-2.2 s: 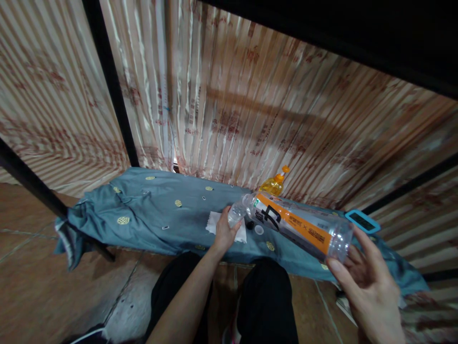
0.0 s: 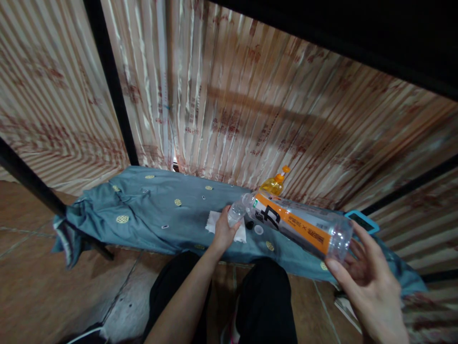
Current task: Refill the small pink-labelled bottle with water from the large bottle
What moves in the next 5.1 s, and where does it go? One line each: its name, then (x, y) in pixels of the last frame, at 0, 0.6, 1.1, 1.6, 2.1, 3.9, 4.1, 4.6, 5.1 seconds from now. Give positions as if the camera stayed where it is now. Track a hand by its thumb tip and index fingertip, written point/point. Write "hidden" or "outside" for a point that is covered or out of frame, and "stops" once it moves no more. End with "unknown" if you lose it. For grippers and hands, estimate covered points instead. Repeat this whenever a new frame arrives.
large clear bottle with orange label: (298, 225) (297, 224) (297, 225) (298, 225) (297, 224) (296, 224) (296, 224) (296, 233) (295, 241)

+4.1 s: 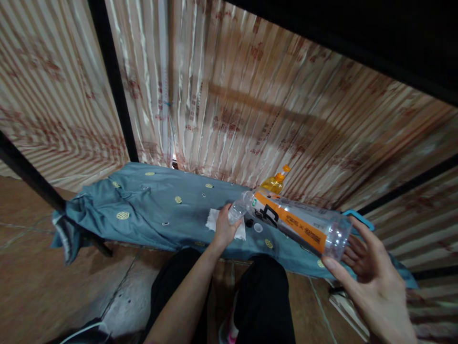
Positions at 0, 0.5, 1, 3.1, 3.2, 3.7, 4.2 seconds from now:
large clear bottle with orange label: (297, 222) (296, 231) (295, 239) (198, 213) (196, 211) (200, 186) (200, 185)
left hand: (239, 220)/(233, 205) (239, 220)/(232, 205) (238, 219)/(232, 205) (203, 214)/(197, 207) (202, 214)/(193, 205) (209, 197)/(198, 186) (208, 197)/(190, 182)

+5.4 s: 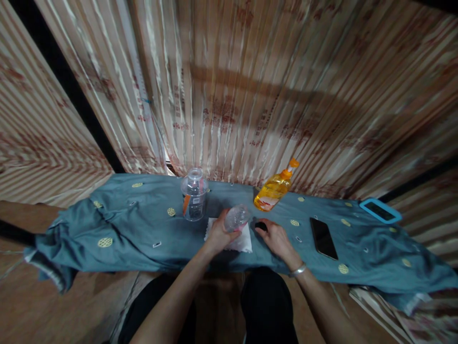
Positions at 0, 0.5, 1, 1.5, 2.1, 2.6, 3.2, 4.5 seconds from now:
black bottle cap: (260, 226) (248, 205) (243, 211) (243, 209) (244, 210) (243, 208) stops
right hand: (257, 229)/(257, 222) (249, 212)/(241, 202) (244, 216)/(243, 211) (242, 216)/(250, 210) (244, 215)/(248, 209) (238, 213)/(247, 209) (239, 215)/(244, 209) (259, 242)/(260, 228)

